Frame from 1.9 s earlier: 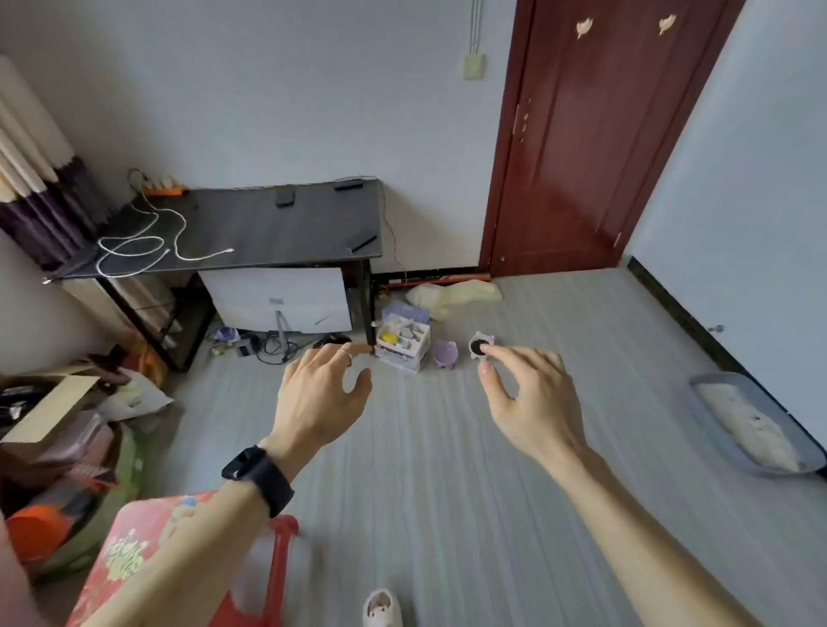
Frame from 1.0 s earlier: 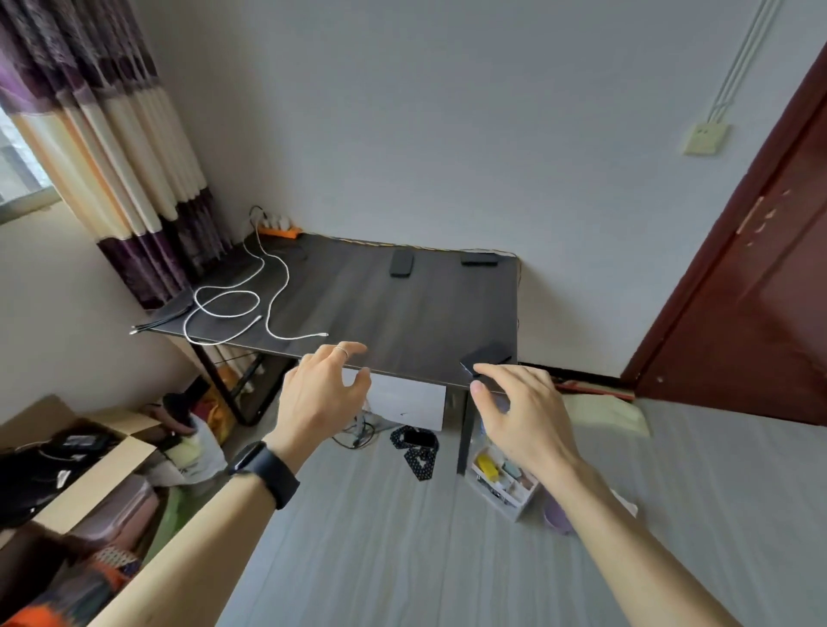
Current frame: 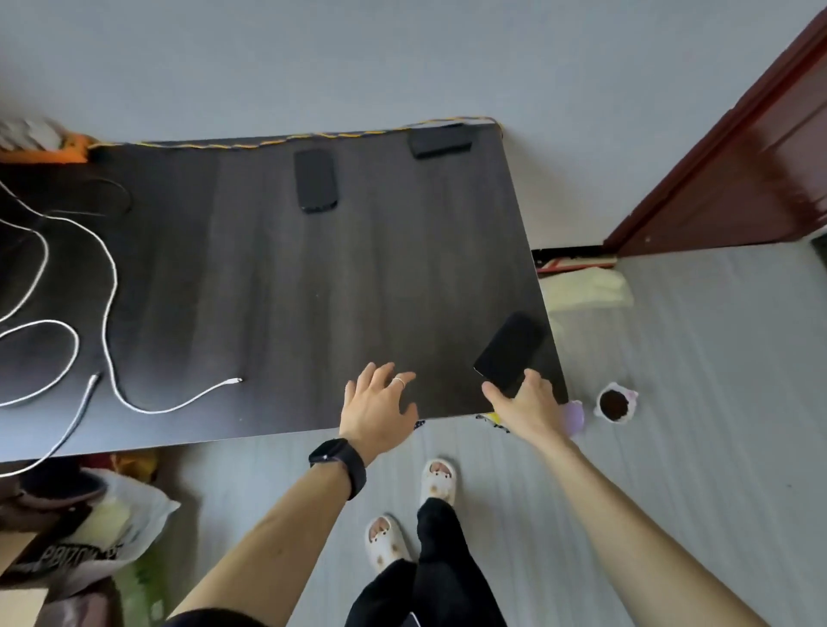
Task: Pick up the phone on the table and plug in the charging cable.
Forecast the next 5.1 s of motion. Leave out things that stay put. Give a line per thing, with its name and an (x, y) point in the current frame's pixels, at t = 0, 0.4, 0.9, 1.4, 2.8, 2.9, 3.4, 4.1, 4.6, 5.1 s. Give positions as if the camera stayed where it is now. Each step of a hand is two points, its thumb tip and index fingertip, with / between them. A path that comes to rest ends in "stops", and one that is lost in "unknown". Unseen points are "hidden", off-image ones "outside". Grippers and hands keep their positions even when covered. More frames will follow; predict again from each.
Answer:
blue smartphone: (510, 352) (507, 340) (486, 352) (295, 394) outside outside outside outside outside outside
left hand: (411, 402)/(410, 370) (416, 395)/(409, 359) (398, 388)/(399, 366) (277, 386)/(287, 390) outside outside outside outside outside outside
right hand: (488, 382)/(530, 371) (466, 358)/(528, 341) (462, 391)/(508, 364) (302, 449)/(317, 398) outside outside outside outside outside outside

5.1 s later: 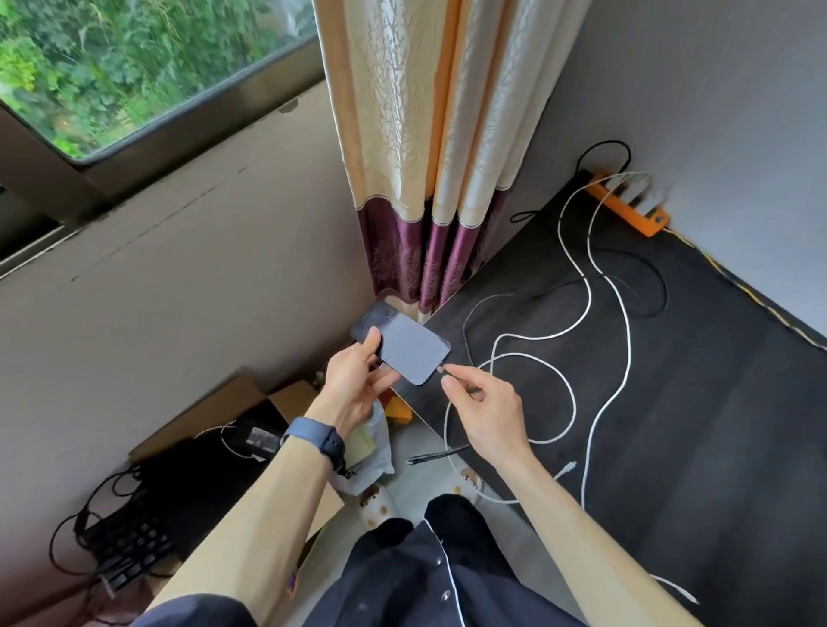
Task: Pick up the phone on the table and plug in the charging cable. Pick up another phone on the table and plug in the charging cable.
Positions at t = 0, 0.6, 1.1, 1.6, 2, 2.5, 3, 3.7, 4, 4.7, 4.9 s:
blue smartphone: (403, 344) (404, 340) (395, 346) (353, 291) (400, 327) (439, 352) (435, 356) (431, 350) stops
black multi-head charging cable: (468, 317) (468, 314) (469, 319) (463, 319) (507, 300) stops
left hand: (381, 329)/(391, 336) (385, 333)/(392, 337) (386, 324)/(387, 325) (375, 292)/(350, 256) (416, 351)/(413, 297) (457, 370)/(458, 334) (454, 371)/(456, 338) (673, 455)/(695, 410) outside outside outside
right hand: (449, 378)/(443, 366) (451, 370)/(448, 369) (438, 385)/(427, 398) (425, 392)/(422, 385) (454, 428)/(452, 394) (518, 422)/(530, 392) (521, 425)/(530, 392) (719, 544)/(738, 518) outside outside outside

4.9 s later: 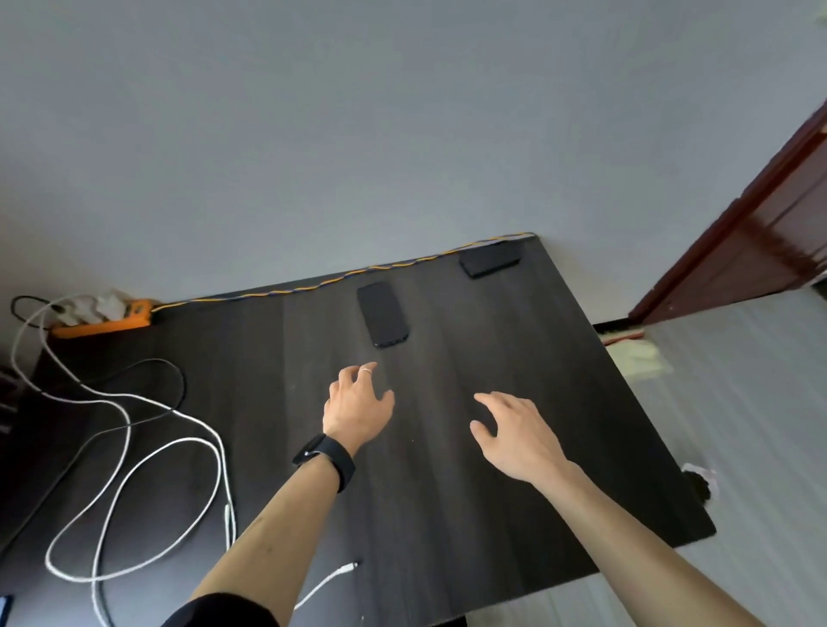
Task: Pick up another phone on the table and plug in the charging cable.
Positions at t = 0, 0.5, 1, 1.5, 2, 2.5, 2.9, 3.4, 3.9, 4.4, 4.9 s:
black smartphone with ring-marked case: (382, 314) (382, 314) (393, 333) (420, 416) (418, 503) (272, 621) outside outside (36, 619) (63, 591) (68, 584)
white charging cable: (93, 579) (93, 579) (93, 579) (93, 579) (93, 579) (93, 579) (93, 579) (93, 579) (58, 611) (17, 618) (26, 607)
left hand: (391, 392)/(371, 364) (402, 334)/(360, 320) (414, 353)/(367, 314) (427, 445)/(382, 398) (436, 532)/(386, 480) outside/(263, 623) outside outside outside outside/(50, 605) outside/(57, 596)
right hand: (474, 420)/(478, 393) (450, 382)/(459, 350) (450, 389)/(459, 353) (444, 395)/(457, 389) (433, 481)/(437, 452) (313, 549)/(309, 531) (213, 605)/(230, 589) (214, 562)/(242, 541) (145, 604)/(156, 607) outside outside

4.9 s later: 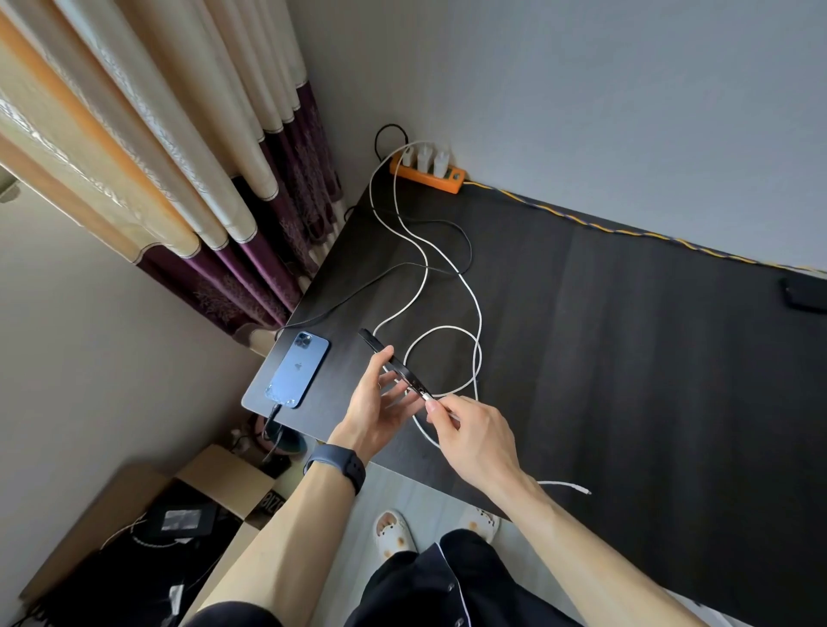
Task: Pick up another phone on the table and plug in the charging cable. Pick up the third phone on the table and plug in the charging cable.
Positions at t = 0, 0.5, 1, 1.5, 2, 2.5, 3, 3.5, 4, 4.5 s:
black smartphone with ring-marked case: (395, 365) (399, 362) (383, 391) (354, 397) (360, 405) (361, 395) (349, 388) stops
white charging cable: (404, 368) (409, 355) (404, 385) (402, 384) (423, 361) stops
left hand: (401, 350)/(409, 372) (416, 357)/(414, 368) (400, 399)/(394, 395) (378, 417)/(359, 391) (367, 431)/(341, 386) (383, 415)/(333, 374) (360, 416)/(329, 374) (386, 400)/(362, 372) (659, 442)/(663, 400) outside
right hand: (434, 399)/(437, 416) (438, 405)/(432, 428) (414, 425)/(429, 450) (435, 477)/(433, 482) (455, 469)/(458, 412) (415, 436)/(413, 409) (473, 401)/(494, 369) (489, 455)/(496, 425) (689, 522)/(697, 498) outside

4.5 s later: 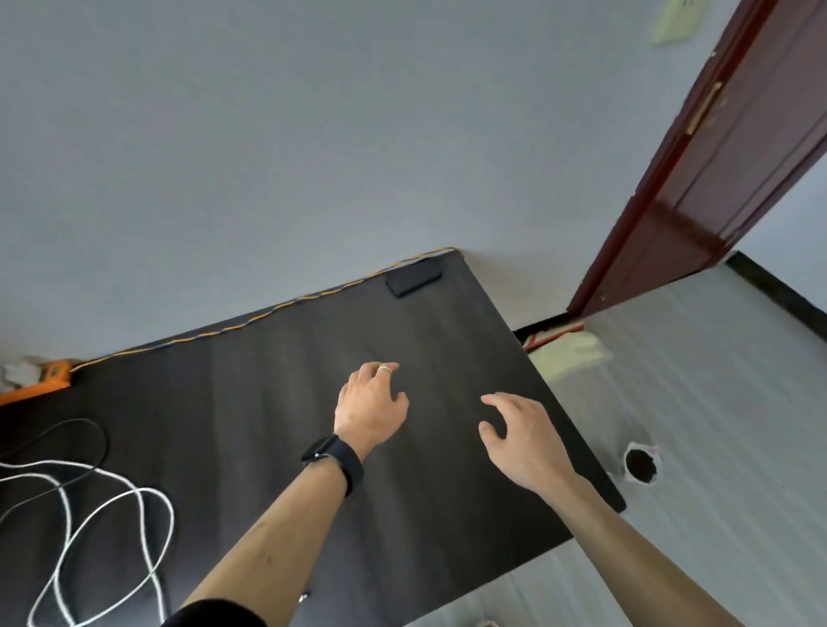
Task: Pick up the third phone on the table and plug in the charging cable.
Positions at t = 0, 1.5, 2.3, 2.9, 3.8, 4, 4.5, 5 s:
black smartphone with patterned case: (413, 277) (423, 357) (421, 506) outside (149, 604) (169, 569) (212, 533) (225, 526)
white charging cable: (137, 491) (137, 491) (137, 491) (137, 491) (130, 494) (106, 506) (104, 506) (88, 511)
left hand: (399, 392)/(391, 364) (415, 378)/(403, 359) (426, 478)/(390, 476) (291, 626)/outside (124, 625)/(135, 606) (137, 586)/(146, 565) (185, 554)/(195, 530) (213, 545)/(215, 527)
right hand: (479, 423)/(484, 397) (464, 382)/(475, 349) (445, 525)/(460, 537) outside (278, 598)/(280, 601) (257, 566)/(256, 565) (259, 544)/(259, 514) (234, 566)/(226, 570)

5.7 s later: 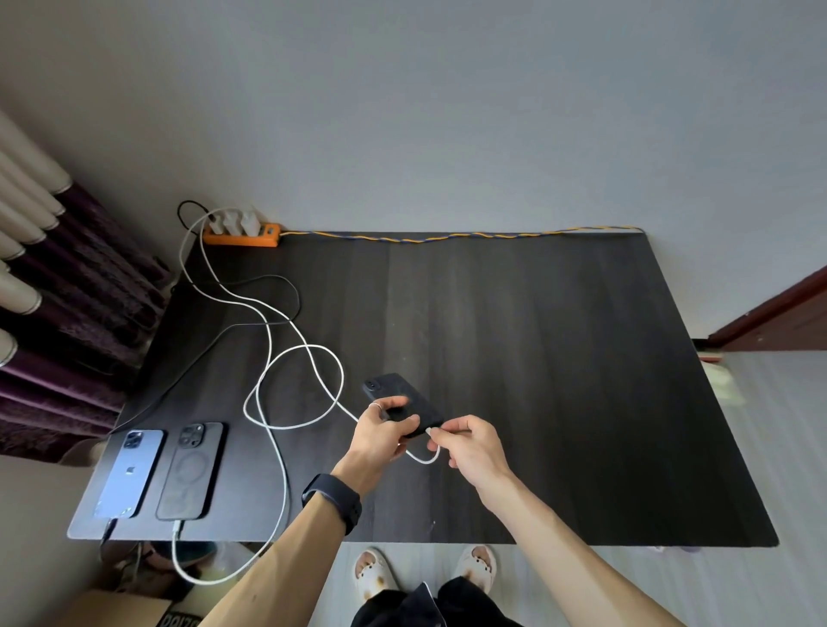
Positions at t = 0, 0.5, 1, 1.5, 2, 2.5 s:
black smartphone with patterned case: (402, 405) (403, 405) (369, 422) (325, 455) (321, 457) (319, 459)
left hand: (418, 419)/(408, 403) (416, 431)/(407, 411) (398, 421)/(358, 407) (356, 463)/(313, 439) (332, 487)/(315, 439) (335, 484)/(308, 443)
right hand: (432, 428)/(440, 428) (431, 434)/(440, 428) (389, 456)/(392, 443) (396, 472)/(399, 456) (383, 496)/(373, 469) (411, 500)/(409, 456)

